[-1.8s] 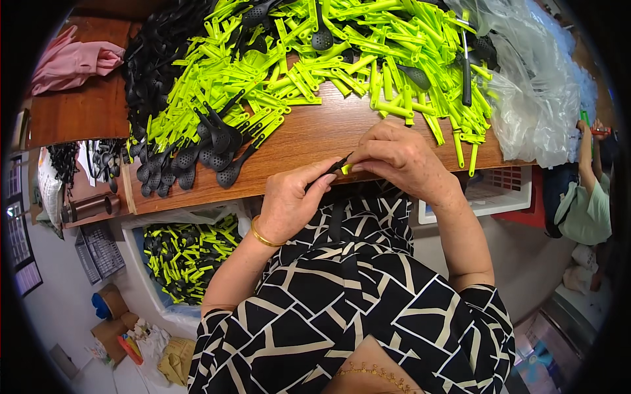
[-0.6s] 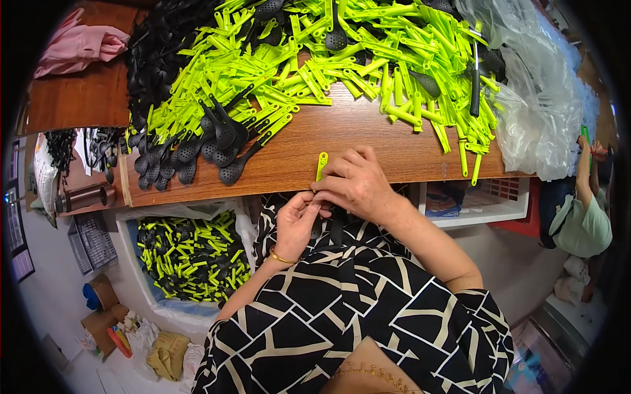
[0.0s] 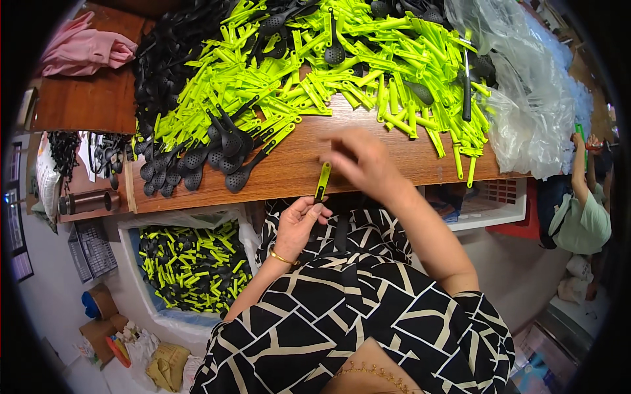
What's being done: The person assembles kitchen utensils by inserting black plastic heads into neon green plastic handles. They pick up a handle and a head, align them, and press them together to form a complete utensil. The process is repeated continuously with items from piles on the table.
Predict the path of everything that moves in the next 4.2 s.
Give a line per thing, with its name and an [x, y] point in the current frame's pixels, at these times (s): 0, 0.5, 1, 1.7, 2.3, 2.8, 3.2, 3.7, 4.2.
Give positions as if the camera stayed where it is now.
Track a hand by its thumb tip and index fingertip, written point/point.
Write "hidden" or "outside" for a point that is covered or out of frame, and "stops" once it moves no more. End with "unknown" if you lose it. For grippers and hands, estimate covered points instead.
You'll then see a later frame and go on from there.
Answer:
black slotted spoon head: [317, 207] [312, 207] [318, 207] [314, 206] [238, 268] hidden hidden hidden hidden
neon green handle piece: [322, 181] [312, 163] [319, 157] [320, 166] [237, 248] hidden hidden hidden hidden
neon green handle cover: hidden [325, 124] [327, 154] [322, 162] [238, 247] hidden hidden hidden hidden
black slotted spoon head: [334, 43] [334, 43] [334, 43] [334, 43] [334, 43] [334, 43] [334, 43] [334, 53] [326, 66]
neon green handle piece: hidden hidden hidden hidden [329, 108] [340, 122] [341, 154] [340, 157] [353, 149]
left hand: [320, 207]/[323, 199] [315, 190]/[316, 179] [323, 185]/[324, 171] [319, 185]/[323, 176] [239, 258]/[237, 257] [199, 223]/[193, 223] [315, 75]/[314, 62] [335, 38]/[324, 20] [321, 67]/[330, 46]
right hand: [328, 154]/[325, 139] [338, 126]/[338, 121] [327, 166]/[324, 135] [325, 170]/[326, 137] [326, 118]/[327, 102] [352, 132]/[344, 120] [354, 163]/[342, 148] [351, 162]/[346, 149] [364, 153]/[362, 146]

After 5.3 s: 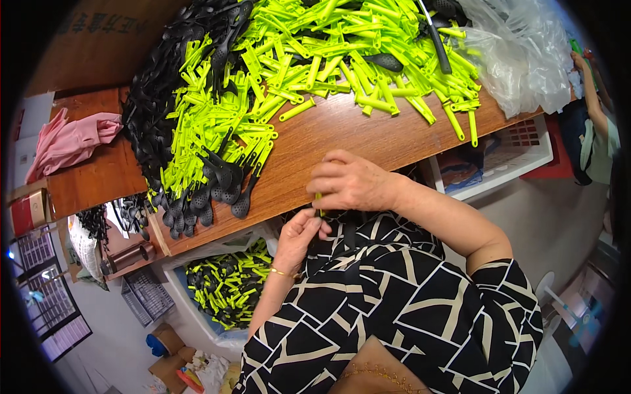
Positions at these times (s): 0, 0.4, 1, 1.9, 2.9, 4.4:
black slotted spoon head: [320, 217] [323, 217] [320, 228] [308, 212] [313, 221] [307, 228]
neon green handle piece: [318, 200] [309, 189] [305, 185] [312, 189] [298, 196] [294, 190]
left hand: [318, 218]/[324, 215] [323, 210]/[328, 204] [312, 210]/[319, 201] [313, 213]/[313, 205] [311, 213]/[321, 210] [306, 211]/[308, 198]
right hand: [331, 206]/[321, 202] [318, 207]/[304, 167] [314, 201]/[301, 163] [317, 190]/[310, 184] [305, 210]/[287, 177] [339, 74]/[328, 65]

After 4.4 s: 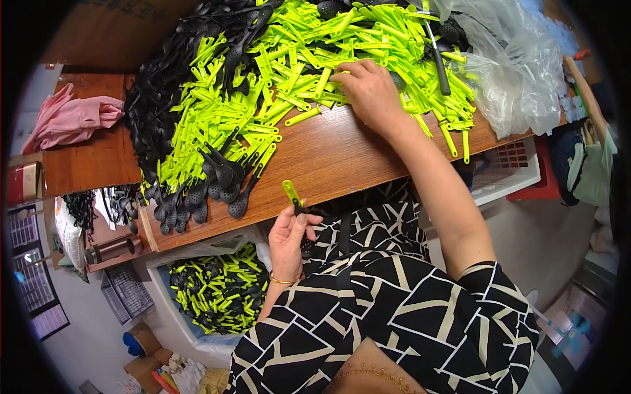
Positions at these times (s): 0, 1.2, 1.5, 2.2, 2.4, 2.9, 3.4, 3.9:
black slotted spoon head: [303, 231] [308, 209] [307, 212] [303, 214] [306, 216] [313, 215] [308, 220] [315, 229]
neon green handle piece: [292, 194] [327, 189] [319, 195] [315, 203] [317, 202] [322, 209] [318, 206] [305, 188]
left hand: [302, 216]/[305, 203] [318, 209]/[314, 203] [318, 210]/[315, 202] [311, 211]/[312, 202] [311, 217]/[313, 208] [317, 218]/[322, 214] [313, 219]/[315, 209] [316, 217]/[322, 213]
right hand: [346, 87]/[336, 78] [330, 197]/[315, 183] [328, 198]/[318, 188] [323, 201]/[320, 192] [324, 206]/[321, 197] [332, 207]/[322, 200] [327, 208]/[318, 200] [325, 207]/[317, 201]

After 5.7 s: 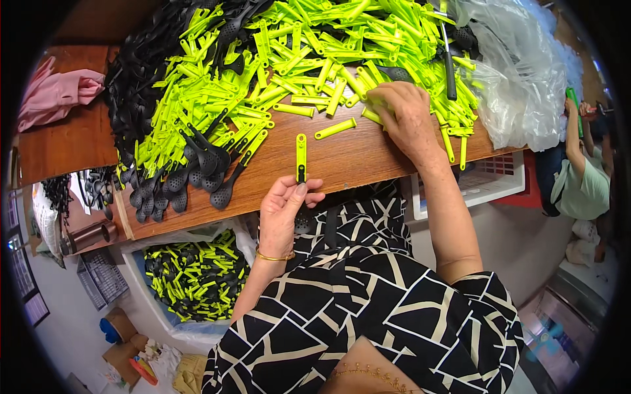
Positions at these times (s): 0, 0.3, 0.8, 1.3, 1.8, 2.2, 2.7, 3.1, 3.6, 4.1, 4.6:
black slotted spoon head: [303, 205] [304, 201] [305, 187] [299, 200] [294, 207] [245, 241] hidden hidden hidden hidden hidden
neon green handle piece: [302, 157] [303, 150] [315, 149] [317, 173] [317, 183] [253, 218] hidden hidden hidden hidden hidden
neon green handle cover: [336, 97] [332, 100] [316, 166] [319, 170] [318, 179] [254, 216] hidden hidden hidden hidden hidden
black slotted spoon with green handle: [236, 174] [236, 174] [236, 174] [236, 174] [236, 174] [236, 174] [250, 176] [284, 175] [279, 170] [277, 172] [301, 174]
neon green handle cover: hidden hidden hidden hidden hidden hidden hidden hidden [336, 92] [323, 93] [304, 140]
left hand: [301, 184]/[305, 176] [306, 178]/[308, 170] [313, 183]/[312, 166] [313, 191]/[313, 184] [306, 198]/[306, 193] [253, 229]/[250, 222] [232, 235]/[234, 231] [287, 179]/[280, 170] [283, 170]/[281, 165] [278, 165]/[281, 157] [304, 168]/[306, 155]
right hand: [375, 107]/[373, 95] [341, 105]/[335, 97] [326, 164]/[322, 156] [319, 180]/[306, 146] [312, 192]/[301, 155] [321, 176]/[314, 158] [280, 156]/[270, 149] [318, 164]/[305, 157] [365, 77]/[365, 73] [337, 87]/[330, 81] [306, 146]/[303, 116]

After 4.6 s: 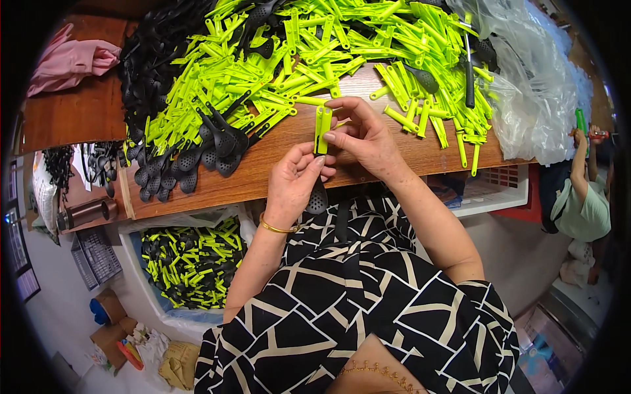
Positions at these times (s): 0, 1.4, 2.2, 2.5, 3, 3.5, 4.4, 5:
black slotted spoon head: [262, 49] [262, 49] [267, 48] [261, 41] [304, 120] [299, 128] [290, 130] [307, 204]
neon green handle piece: hidden hidden [348, 90] [362, 82] [366, 102] [364, 110] [360, 116] [336, 179]
left hand: [322, 158]/[324, 146] [245, 242]/[243, 237] [259, 55]/[265, 37] [276, 44]/[275, 30] [310, 121]/[314, 106] [307, 128]/[310, 113] [301, 131]/[304, 117] [307, 226]/[316, 183]
right hand: [327, 136]/[326, 106] [332, 99]/[336, 88] [352, 101]/[353, 94] [365, 88]/[367, 80] [361, 106]/[373, 87] [357, 112]/[361, 97] [350, 117]/[356, 107] [345, 175]/[335, 169]

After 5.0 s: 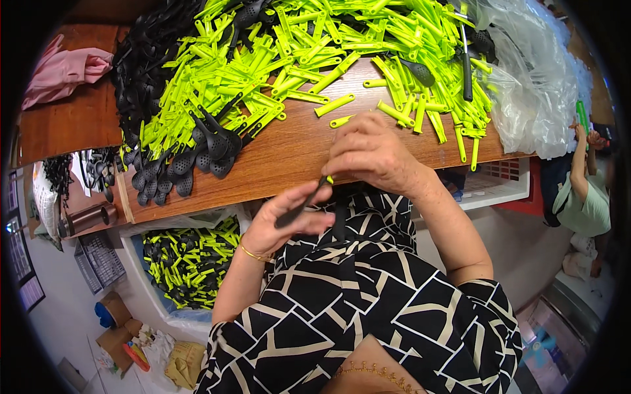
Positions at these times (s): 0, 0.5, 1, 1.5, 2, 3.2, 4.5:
black slotted spoon head: [301, 205] [315, 209] [315, 208] [315, 220] [307, 187] [311, 186] [312, 186]
neon green handle piece: [330, 178] [313, 167] [312, 175] [318, 178] [302, 138] [307, 138] [308, 139]
left hand: [303, 226]/[311, 182] [319, 196]/[330, 196] [317, 200]/[325, 195] [317, 206]/[321, 194] [304, 168]/[308, 158] [309, 164]/[314, 159] [311, 164]/[314, 159]
right hand: [340, 174]/[329, 168] [326, 191]/[316, 187] [312, 194]/[297, 164] [358, 144]/[355, 120] [344, 125]/[341, 101] [367, 78]/[357, 72] [361, 65]/[350, 58]

